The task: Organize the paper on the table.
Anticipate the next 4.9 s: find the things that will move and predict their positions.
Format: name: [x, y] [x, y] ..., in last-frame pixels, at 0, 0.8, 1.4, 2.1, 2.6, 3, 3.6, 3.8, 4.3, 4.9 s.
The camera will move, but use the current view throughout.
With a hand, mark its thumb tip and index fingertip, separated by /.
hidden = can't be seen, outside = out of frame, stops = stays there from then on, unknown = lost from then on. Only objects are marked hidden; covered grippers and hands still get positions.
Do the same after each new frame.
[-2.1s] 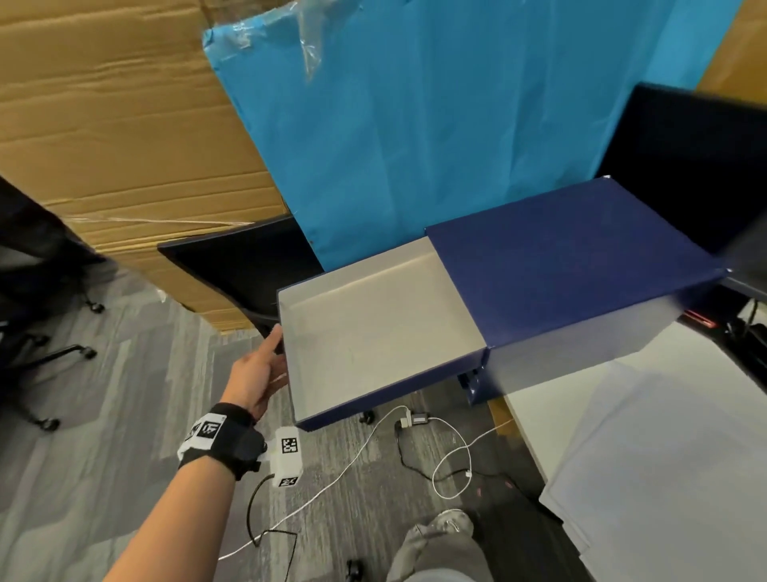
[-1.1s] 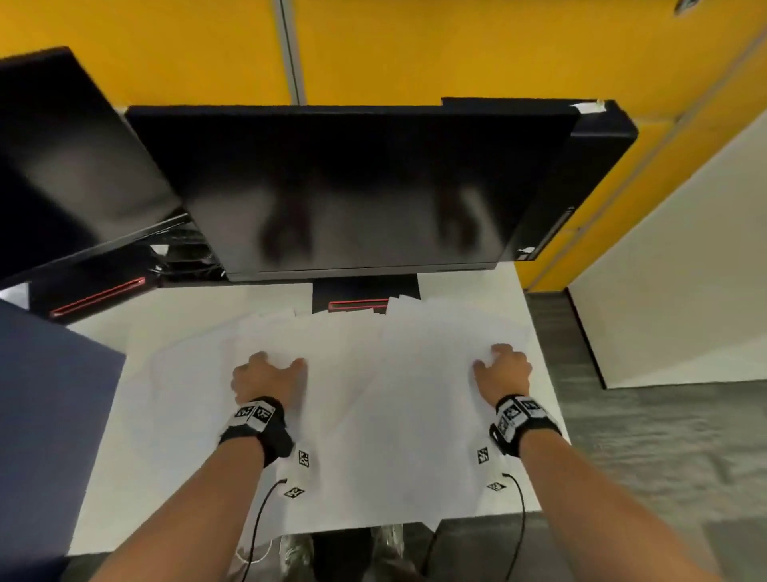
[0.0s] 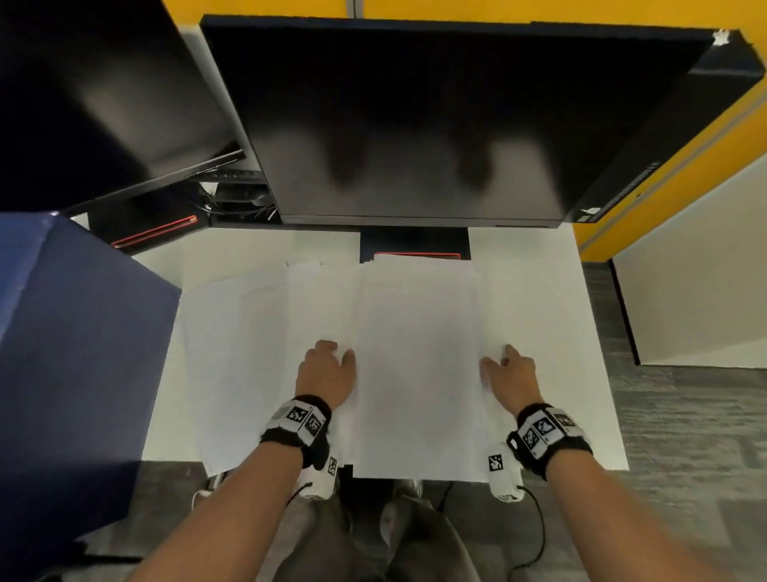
stack of white paper sheets: [389, 366] [372, 375] [367, 374] [347, 377] [362, 371] [355, 382] [349, 380] [352, 382] [330, 369] [360, 387]
left hand: [348, 350]/[336, 349] [346, 331]/[328, 326] [333, 356]/[329, 356] [284, 336]/[250, 338] [292, 316]/[291, 318] [323, 337]/[312, 333] [286, 336]/[234, 347] [267, 341]/[239, 337] [204, 308]/[195, 310] [347, 351]/[328, 339]
right hand: [485, 359]/[496, 357] [441, 319]/[451, 312] [458, 358]/[481, 348] [436, 333]/[459, 326] [451, 327]/[481, 320] [422, 354]/[450, 338] [423, 349]/[446, 339] [442, 350]/[461, 343] [433, 358]/[455, 349] [458, 340]/[457, 346]

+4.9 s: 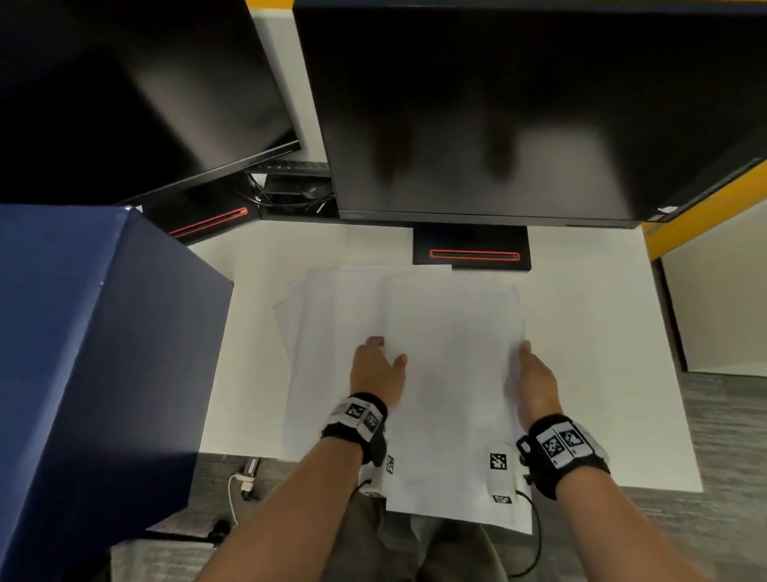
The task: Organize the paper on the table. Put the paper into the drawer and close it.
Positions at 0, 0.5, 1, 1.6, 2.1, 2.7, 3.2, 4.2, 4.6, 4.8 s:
stack of white paper sheets: [419, 390] [415, 385] [404, 381] [382, 367] [388, 378] [388, 384] [384, 376] [451, 242] [456, 309] [465, 292]
left hand: [404, 352]/[381, 338] [350, 357]/[326, 360] [334, 310]/[330, 320] [304, 286]/[318, 303] [312, 366]/[318, 375] [320, 412]/[320, 437] [291, 308]/[299, 304] [369, 296]/[369, 286] [396, 288]/[386, 270] [400, 290]/[380, 260]
right hand: [521, 344]/[516, 350] [479, 363]/[494, 351] [453, 318]/[464, 309] [442, 313]/[449, 322] [453, 375]/[458, 378] [457, 405]/[466, 419] [425, 297]/[432, 301] [506, 291]/[511, 272] [511, 302]/[523, 279] [526, 302]/[548, 275]

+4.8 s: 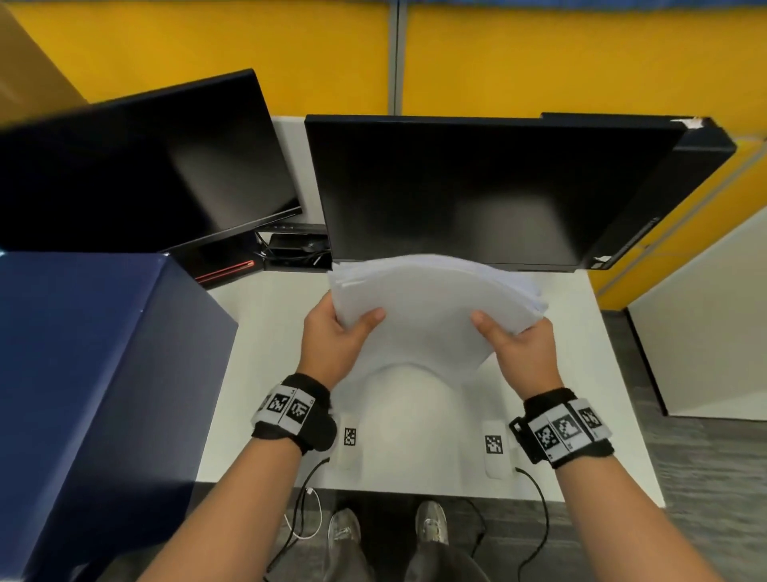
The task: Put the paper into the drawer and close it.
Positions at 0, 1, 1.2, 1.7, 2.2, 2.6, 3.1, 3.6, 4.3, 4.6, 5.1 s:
stack of white paper sheets: [429, 312] [417, 322] [417, 324] [418, 318] [420, 325] [425, 320] [410, 318] [430, 317] [425, 322] stops
left hand: [379, 313]/[364, 290] [364, 276]/[351, 260] [382, 327]/[369, 307] [374, 308]/[365, 292] [357, 265]/[356, 266] [389, 322]/[372, 298] [389, 299]/[376, 287] [351, 319]/[347, 305] [358, 327]/[353, 320] [363, 324]/[348, 310] [366, 337]/[350, 304]
right hand: [475, 318]/[487, 296] [491, 268]/[496, 256] [451, 330]/[462, 304] [456, 312]/[467, 293] [481, 275]/[485, 282] [461, 308]/[475, 286] [442, 303]/[439, 299] [502, 327]/[511, 313] [490, 336]/[501, 330] [491, 327]/[505, 322] [492, 339]/[510, 309]

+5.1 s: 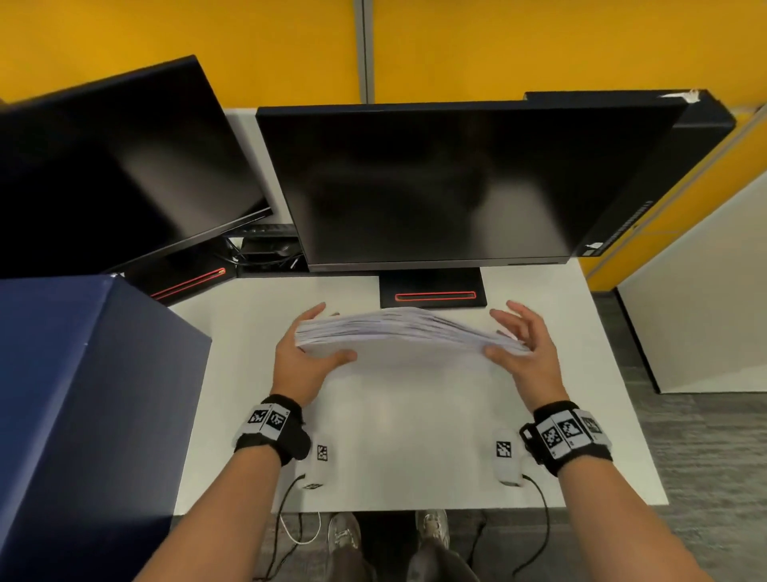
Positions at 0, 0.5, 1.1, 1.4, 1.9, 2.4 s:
stack of white paper sheets: [411, 336] [409, 342] [412, 337] [409, 338] [409, 320] [428, 312]
left hand: [347, 351]/[329, 315] [346, 347]/[335, 325] [318, 308]/[324, 317] [339, 315]/[328, 311] [346, 319]/[328, 284] [381, 357]/[374, 350]
right hand: [483, 346]/[501, 312] [477, 351]/[485, 329] [502, 320]/[494, 331] [486, 324]/[496, 329] [452, 318]/[461, 307] [442, 347]/[450, 339]

